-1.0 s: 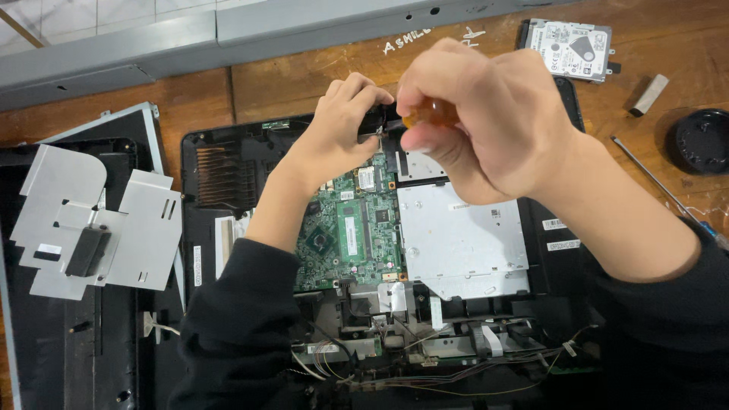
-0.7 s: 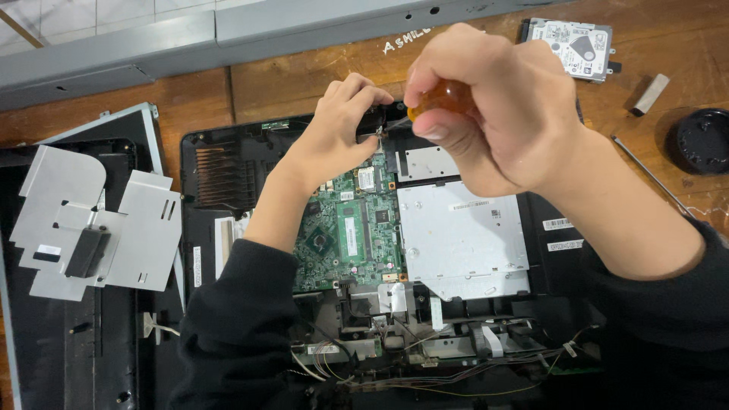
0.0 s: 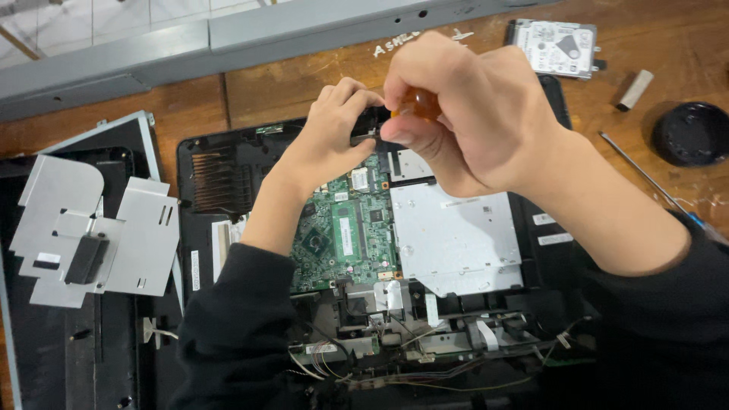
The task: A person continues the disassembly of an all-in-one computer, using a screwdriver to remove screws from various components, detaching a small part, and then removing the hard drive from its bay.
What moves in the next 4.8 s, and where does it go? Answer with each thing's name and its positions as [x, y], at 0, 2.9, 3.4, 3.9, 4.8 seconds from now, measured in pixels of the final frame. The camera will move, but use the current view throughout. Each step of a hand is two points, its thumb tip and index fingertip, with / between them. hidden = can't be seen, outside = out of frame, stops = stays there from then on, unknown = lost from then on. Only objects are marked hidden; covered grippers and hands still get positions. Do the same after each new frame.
orange-handled screwdriver: [415, 107] [685, 176] [672, 152] [720, 258] outside
small grey foam gasket block: [636, 90] [636, 90] [630, 90] [621, 254] [510, 399]
right hand: [393, 119]/[400, 88] [655, 88]/[671, 86] [622, 88]/[666, 81] [632, 251]/[620, 228] outside/[531, 403]

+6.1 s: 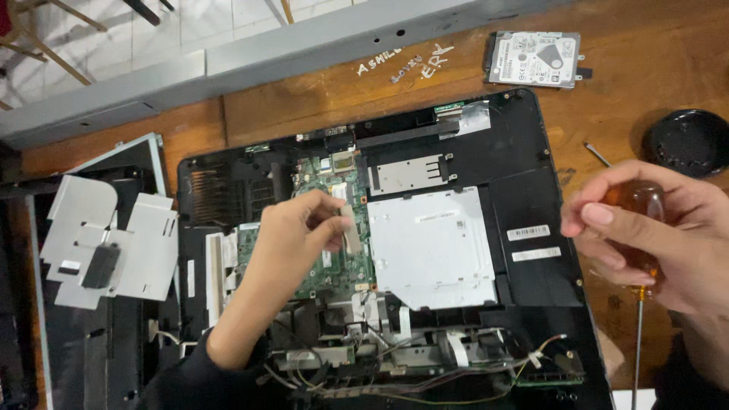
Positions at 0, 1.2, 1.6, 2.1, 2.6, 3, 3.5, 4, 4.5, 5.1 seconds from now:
orange-handled screwdriver: [638, 251] [642, 252] [641, 252] [645, 237] hidden hidden hidden [510, 250] [463, 163] [460, 143]
small grey foam gasket block: [351, 230] [366, 237] [368, 235] [372, 237] [381, 225] [377, 222] [379, 222] [380, 226] hidden hidden
left hand: [346, 222]/[344, 219] [372, 228]/[365, 222] [370, 225]/[365, 219] [376, 218]/[364, 220] [361, 207]/[378, 205] [367, 197]/[382, 204] [375, 202]/[383, 208] [382, 207]/[377, 209] [379, 208]/[374, 210] [371, 207]/[383, 205]
right hand: [596, 217]/[586, 208] [599, 227]/[595, 221] [595, 225]/[593, 222] [598, 218]/[594, 208] [450, 263]/[420, 240] [380, 251]/[369, 222] [380, 243]/[368, 228] [400, 237]/[378, 232] [384, 224]/[367, 238] [390, 223]/[373, 238]

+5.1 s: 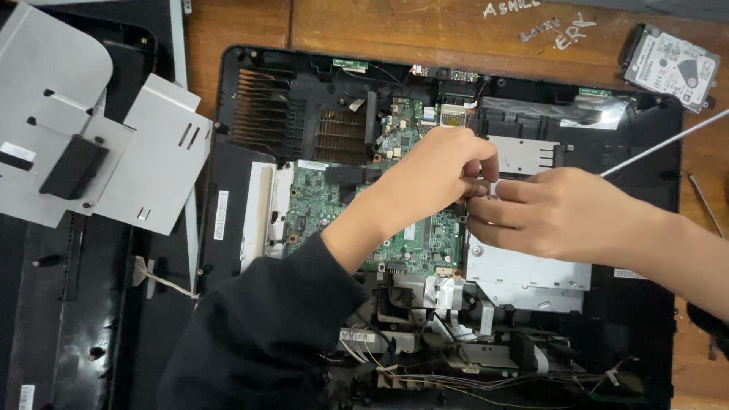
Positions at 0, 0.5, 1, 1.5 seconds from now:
orange-handled screwdriver: [661, 145] [649, 169] [681, 252] [678, 255]
right hand: [498, 210]/[476, 222] [504, 217]/[469, 221] [489, 216]/[487, 189] [490, 215]/[485, 195]

